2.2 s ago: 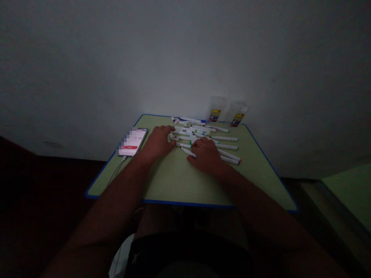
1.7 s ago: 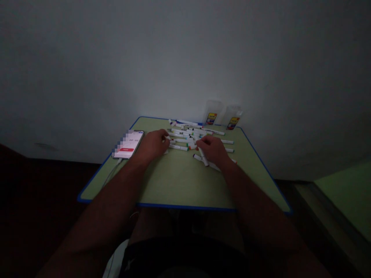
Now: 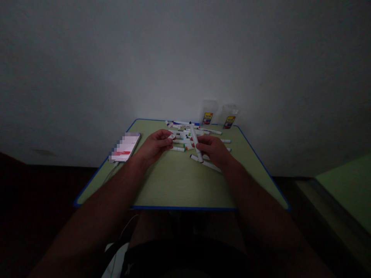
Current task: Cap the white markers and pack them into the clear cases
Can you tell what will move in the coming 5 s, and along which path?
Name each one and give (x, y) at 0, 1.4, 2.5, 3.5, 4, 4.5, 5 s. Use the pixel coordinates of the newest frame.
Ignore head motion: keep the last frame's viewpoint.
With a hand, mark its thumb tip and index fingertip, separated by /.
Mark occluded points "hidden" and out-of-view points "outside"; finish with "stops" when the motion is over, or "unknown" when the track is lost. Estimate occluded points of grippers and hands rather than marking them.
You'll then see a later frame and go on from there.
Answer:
right hand: (194, 146)/(192, 143) (192, 144)/(193, 141) (198, 140)/(197, 137) (197, 139)/(196, 135) (196, 140)/(197, 135) (197, 140)/(196, 136) (196, 140)/(198, 138)

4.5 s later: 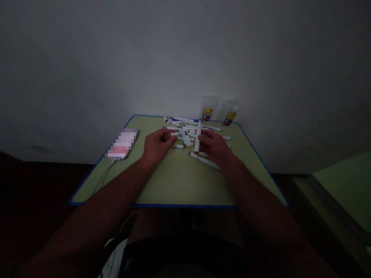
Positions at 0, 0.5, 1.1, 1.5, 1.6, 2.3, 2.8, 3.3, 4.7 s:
white marker with orange-brown ends: (198, 137) (196, 138) (197, 140) (197, 144) (196, 146) (194, 147) (191, 140) (191, 135) (189, 135)
right hand: (196, 137)/(195, 132) (195, 137)/(198, 134) (197, 139)/(195, 134) (198, 144)/(195, 141) (197, 147)/(193, 144) (195, 147)/(191, 145) (195, 138)/(201, 139) (199, 137)/(204, 133) (196, 137)/(200, 135)

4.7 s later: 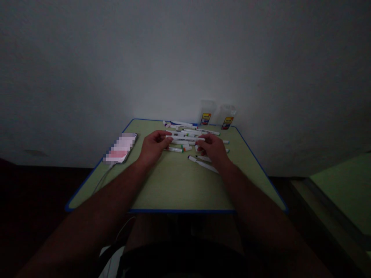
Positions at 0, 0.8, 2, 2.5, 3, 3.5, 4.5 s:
white marker with orange-brown ends: (188, 139) (187, 137) (186, 141) (186, 142) (189, 139) (194, 134) (207, 126)
small white marker cap: (170, 137) (168, 136) (170, 142) (170, 143) (173, 142) (177, 136) (194, 127)
left hand: (173, 139)/(171, 135) (172, 138)/(170, 135) (174, 144)/(173, 141) (174, 144)/(172, 142) (177, 143)/(177, 140) (179, 140)/(180, 135) (177, 141)/(178, 134)
right hand: (195, 140)/(199, 139) (201, 138)/(202, 136) (197, 142)/(198, 140) (196, 142)/(196, 141) (200, 137)/(202, 135) (208, 131)/(210, 134) (219, 124)/(220, 125)

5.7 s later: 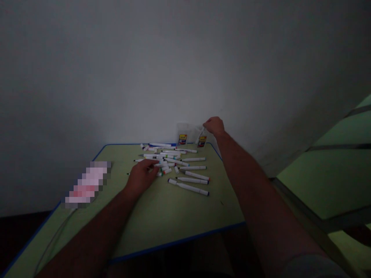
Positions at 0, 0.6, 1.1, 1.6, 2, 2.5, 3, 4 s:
left hand: (158, 167)/(158, 163) (158, 166)/(159, 162) (158, 167)/(159, 163) (157, 166)/(159, 162) (153, 164)/(155, 159) (151, 163)/(151, 159) (149, 161)/(149, 157) (156, 167)/(158, 162)

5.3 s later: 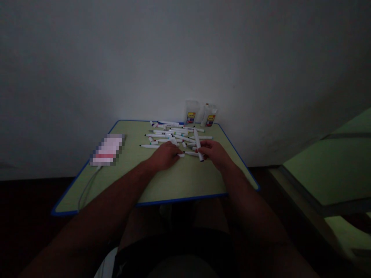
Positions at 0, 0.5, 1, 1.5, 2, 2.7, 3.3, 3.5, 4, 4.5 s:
white marker with purple ends: (198, 145) (189, 129) (188, 134) (193, 132) (193, 134) (190, 134) (187, 139) (186, 141) (186, 134) (182, 135)
white marker cap with purple end: (181, 155) (170, 142) (168, 139) (168, 140) (167, 140) (166, 140) (166, 139) (167, 139) (163, 135) (160, 135)
left hand: (179, 157)/(183, 156) (169, 143)/(170, 142) (168, 142)/(168, 138) (168, 143)/(169, 138) (168, 143)/(169, 138) (167, 142)/(167, 137) (167, 141)/(168, 137) (167, 141)/(168, 137) (165, 139)/(163, 134) (162, 137)/(160, 133)
right hand: (197, 151)/(196, 148) (186, 131)/(187, 130) (185, 134)/(187, 134) (188, 131)/(189, 134) (187, 132)/(188, 135) (185, 131)/(187, 136) (182, 133)/(184, 139) (181, 134)/(184, 139) (184, 135)/(184, 138) (186, 136)/(188, 138)

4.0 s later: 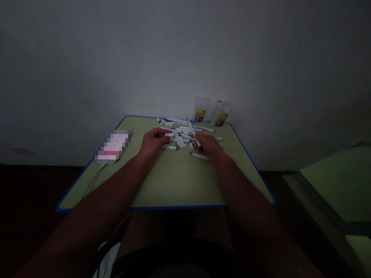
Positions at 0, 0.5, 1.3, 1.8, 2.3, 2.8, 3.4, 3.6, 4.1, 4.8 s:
white marker with purple ends: (194, 134) (190, 135) (191, 134) (190, 134) stops
right hand: (192, 135)/(191, 138) (193, 137)/(196, 139) (196, 133)/(199, 135) (197, 132)/(199, 133) (196, 132)/(199, 134) (195, 133)/(198, 134) (192, 135)/(195, 136) (191, 137)/(194, 134) (195, 135)/(197, 132) (198, 132)/(200, 132)

